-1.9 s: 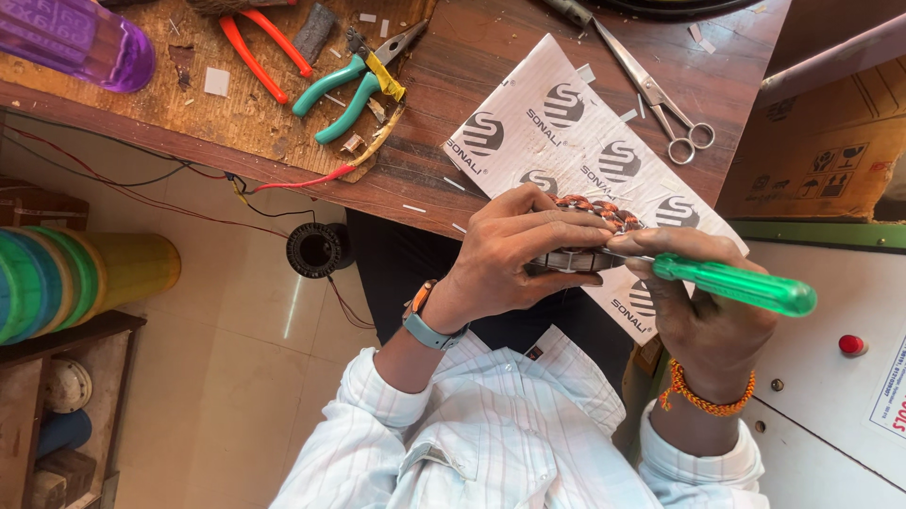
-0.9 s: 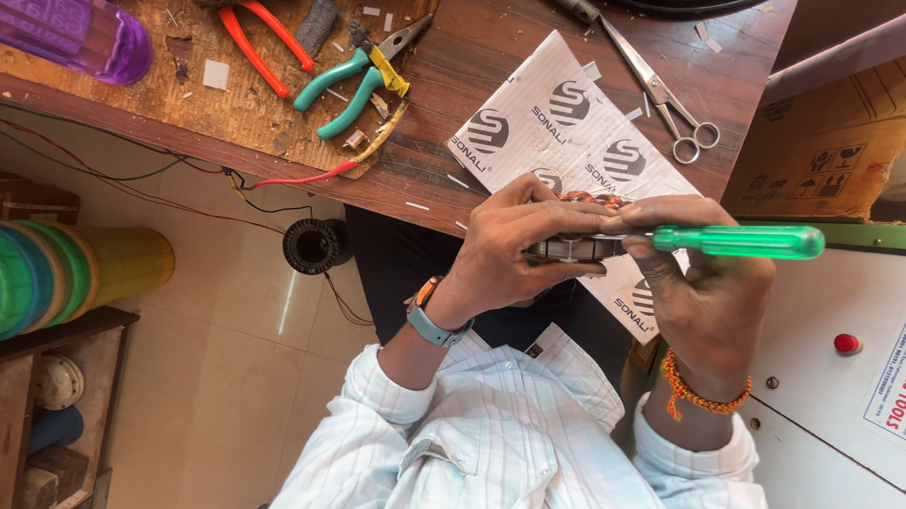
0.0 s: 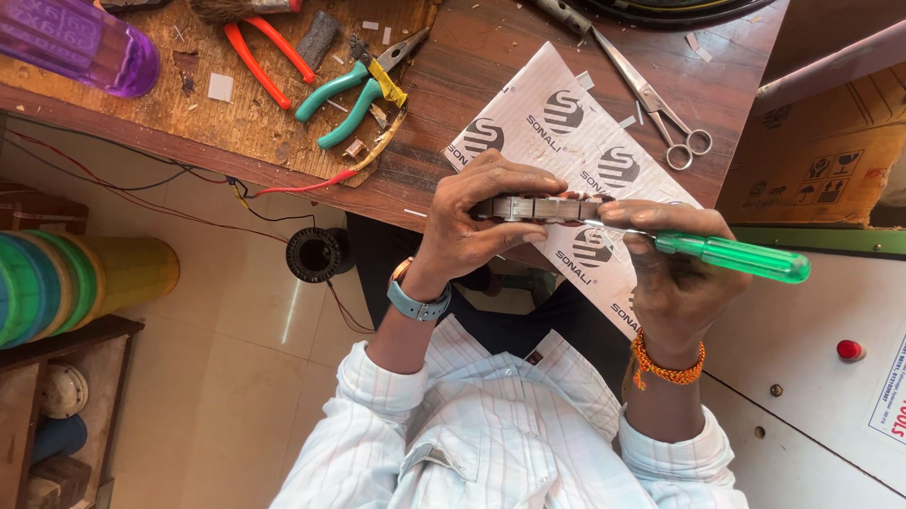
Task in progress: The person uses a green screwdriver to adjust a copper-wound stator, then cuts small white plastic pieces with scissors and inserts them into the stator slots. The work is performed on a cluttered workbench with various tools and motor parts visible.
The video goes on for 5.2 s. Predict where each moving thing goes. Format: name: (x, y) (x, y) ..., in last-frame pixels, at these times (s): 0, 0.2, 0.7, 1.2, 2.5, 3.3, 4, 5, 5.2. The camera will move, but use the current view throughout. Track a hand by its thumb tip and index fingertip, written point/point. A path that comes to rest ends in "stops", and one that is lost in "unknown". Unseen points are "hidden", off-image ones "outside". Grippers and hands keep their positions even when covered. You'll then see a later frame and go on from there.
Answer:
green-handled screwdriver: (697, 246) (699, 232) (689, 236) (686, 242) (653, 244) (639, 266) (676, 254) (813, 228) (775, 219)
copper-wound stator: (545, 209) (554, 201) (559, 205) (557, 202) (532, 203) (523, 209) (527, 243) (565, 183) (548, 162)
left hand: (549, 246)/(553, 186) (563, 232)/(563, 173) (573, 224)/(583, 177) (574, 220)/(581, 175) (536, 220)/(541, 175) (529, 226)/(532, 184) (514, 266)/(502, 204) (558, 209)/(544, 163) (549, 191)/(529, 143)
right hand: (628, 225)/(646, 221) (628, 214)/(647, 208) (621, 223)/(637, 215) (627, 222)/(643, 214) (591, 226)/(608, 219) (582, 241)/(596, 230) (619, 254)/(629, 238) (768, 229)/(767, 216) (735, 207)/(735, 203)

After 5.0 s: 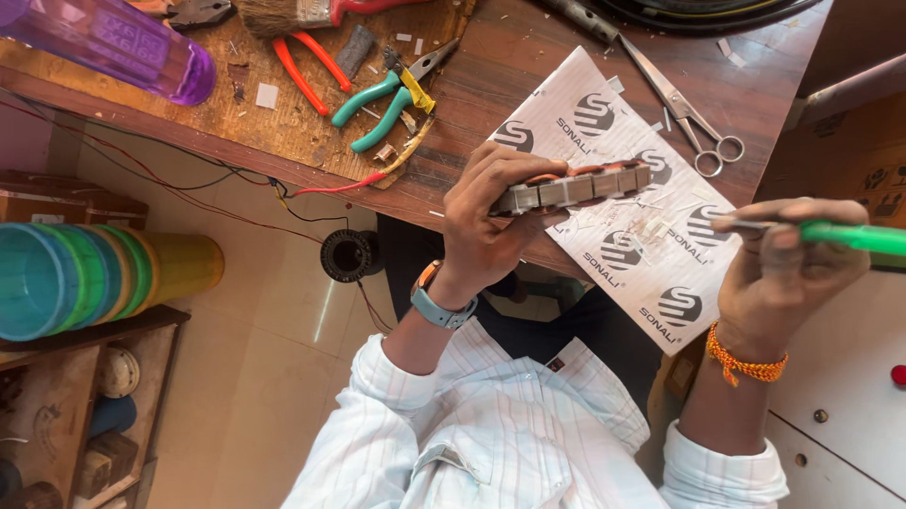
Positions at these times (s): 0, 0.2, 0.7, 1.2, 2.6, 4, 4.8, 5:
green-handled screwdriver: (832, 235) (797, 226) (756, 224) (730, 213) (673, 264) (660, 212) (622, 261) (631, 235)
copper-wound stator: (573, 188) (558, 168) (557, 175) (561, 183) (565, 185) (534, 187) (521, 193) (511, 190)
white SONALI printed sheet: (620, 192) (604, 202) (549, 173) (558, 178) stops
left hand: (566, 214)/(551, 170) (558, 196)/(538, 150) (558, 203)/(542, 162) (552, 215)/(542, 165) (571, 193)/(583, 167) (531, 221)/(532, 164) (535, 213)/(545, 172) (531, 210)/(540, 168)
right hand: (784, 235)/(786, 222) (754, 213)/(756, 208) (715, 227)/(715, 215) (674, 203)/(689, 191) (611, 219)/(629, 210) (599, 199)/(617, 184) (568, 221)/(579, 214) (580, 210)/(590, 205)

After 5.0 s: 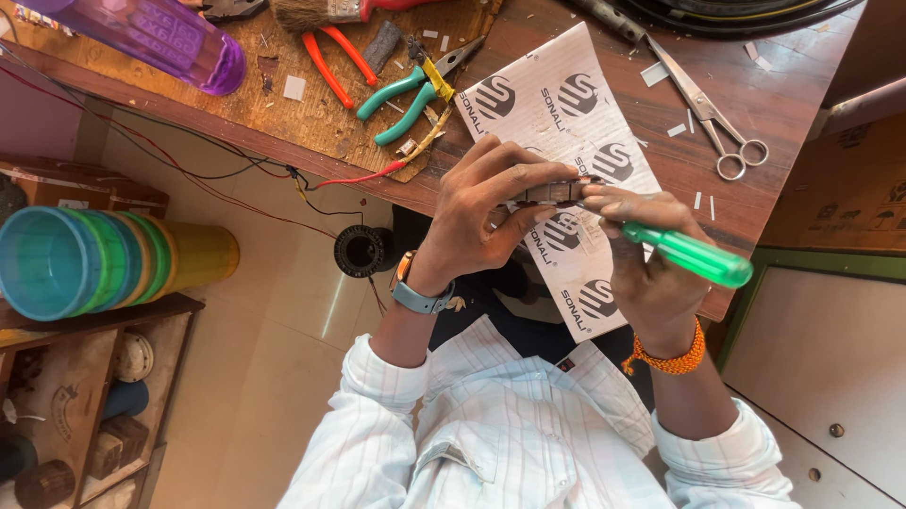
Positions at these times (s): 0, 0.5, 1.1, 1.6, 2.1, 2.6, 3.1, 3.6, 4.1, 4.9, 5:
green-handled screwdriver: (658, 242) (688, 203) (678, 199) (718, 191) (683, 212) (677, 222) (687, 226) (688, 237) (692, 197) (715, 218) (710, 229)
copper-wound stator: (541, 192) (547, 191) (542, 192) (568, 182) (573, 187) (560, 192) (561, 188) (558, 188) (548, 185) (568, 192) (570, 191)
left hand: (558, 213)/(571, 172) (547, 217)/(553, 161) (535, 219)/(539, 168) (551, 205)/(517, 107) (575, 203)/(584, 158) (575, 202)/(581, 165) (575, 198)/(583, 162) (570, 199)/(576, 162) (540, 199)/(547, 157) (575, 214)/(583, 156) (583, 208)/(587, 161)
right hand: (608, 215)/(618, 211) (646, 199)/(653, 187) (638, 202)/(640, 186) (654, 189)/(666, 181) (617, 197)/(634, 185) (612, 206)/(629, 196) (631, 205)/(643, 203) (636, 212)/(652, 211) (634, 195)/(643, 187) (654, 206)/(665, 202) (647, 207)/(665, 207)

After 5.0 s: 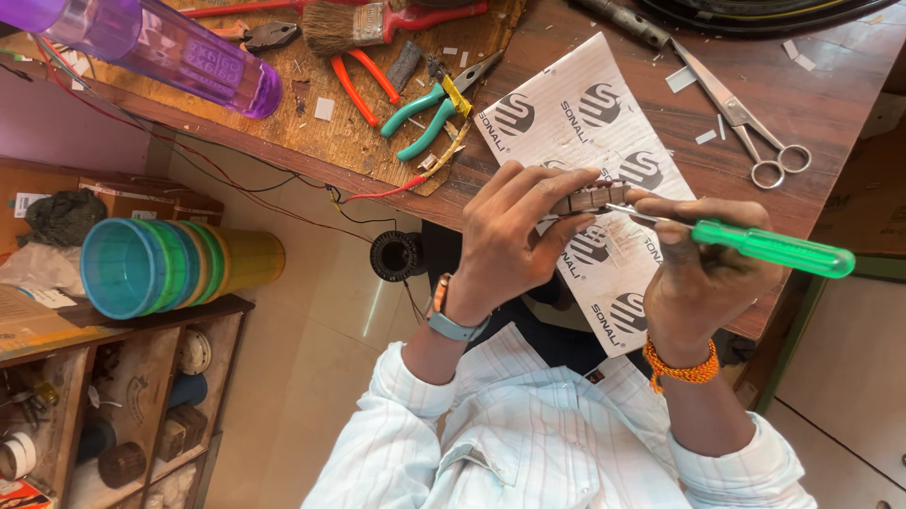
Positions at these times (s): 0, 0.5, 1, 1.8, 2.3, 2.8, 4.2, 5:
green-handled screwdriver: (729, 236) (702, 257) (655, 277) (655, 294) (638, 289) (677, 269) (648, 307) (641, 303)
left hand: (592, 217)/(593, 170) (590, 224)/(588, 179) (591, 224)/(589, 182) (582, 217)/(580, 179) (583, 221)/(581, 183) (586, 228)/(575, 186) (579, 229)/(566, 190) (583, 236)/(571, 198)
right hand: (660, 214)/(681, 213) (636, 230)/(669, 227) (608, 232)/(634, 229) (603, 248)/(635, 248) (587, 236)/(620, 244) (614, 236)/(651, 235) (597, 253)/(630, 259) (589, 248)/(621, 257)

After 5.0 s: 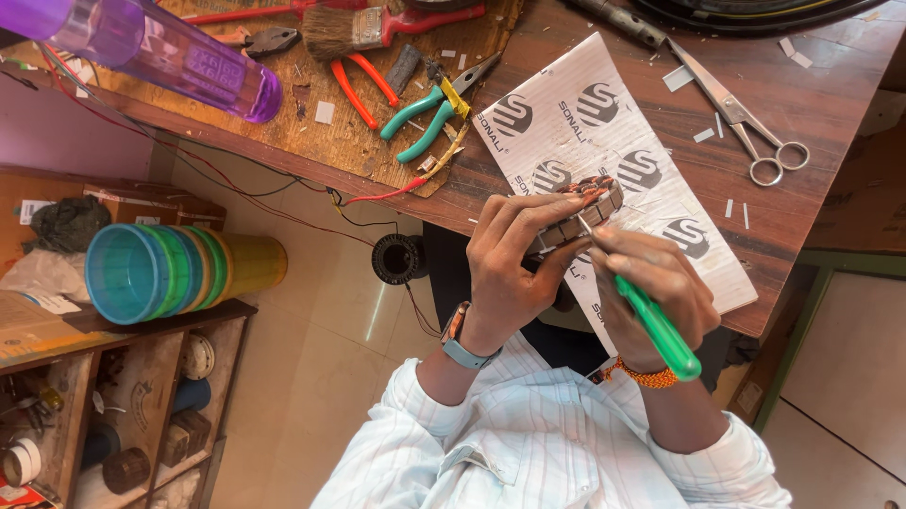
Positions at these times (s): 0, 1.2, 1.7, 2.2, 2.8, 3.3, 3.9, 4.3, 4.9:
green-handled screwdriver: (641, 305) (675, 163) stops
copper-wound stator: (572, 219) (542, 202) (590, 197) (546, 182) stops
small white plastic piece: (677, 78) (677, 78) (677, 78) (677, 78) (677, 78) (694, 89) (665, 289) (700, 322) (708, 398)
left hand: (585, 239)/(572, 201) (488, 204)/(491, 160) (633, 195)/(703, 111) (421, 85)/(411, 78) (261, 233)/(257, 220) (298, 285)/(300, 278) (431, 377)/(435, 360) (608, 451)/(621, 416) (723, 426)/(723, 411)
right hand: (590, 251)/(621, 260) (729, 153)/(737, 160) (761, 273)/(759, 273) (688, 290)/(708, 273) (674, 252)/(682, 245) (693, 112)/(666, 89) (618, 367)/(628, 308) (704, 356)/(729, 362) (725, 421)/(728, 408)

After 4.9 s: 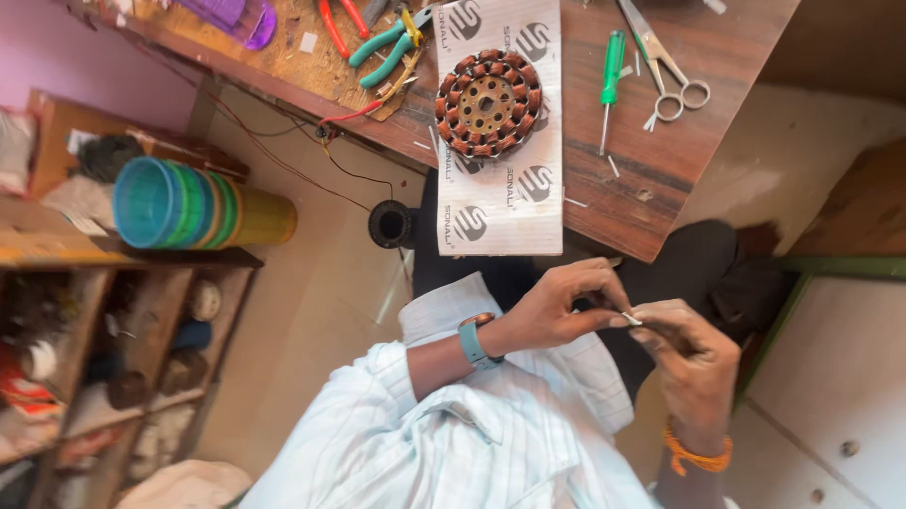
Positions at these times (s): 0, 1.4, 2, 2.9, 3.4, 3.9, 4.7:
steel scissors: (654, 49) (654, 49) (670, 73) (571, 304) (572, 295) (583, 296) (687, 299)
small white plastic piece: (631, 320) hidden (504, 221) (574, 254) (568, 250) (576, 248) (564, 248)
left hand: (618, 328)/(618, 314) (389, 278)/(389, 278) (469, 235)/(483, 204) (563, 235)/(564, 227) (546, 233)/(550, 230) (541, 232)/(544, 234) (520, 234)/(540, 216)
right hand: (630, 330)/(635, 319) (625, 137)/(632, 152) (669, 134)/(696, 79) (533, 374)/(525, 311) (538, 369)/(534, 315) (534, 368)/(544, 338) (556, 302)/(587, 250)

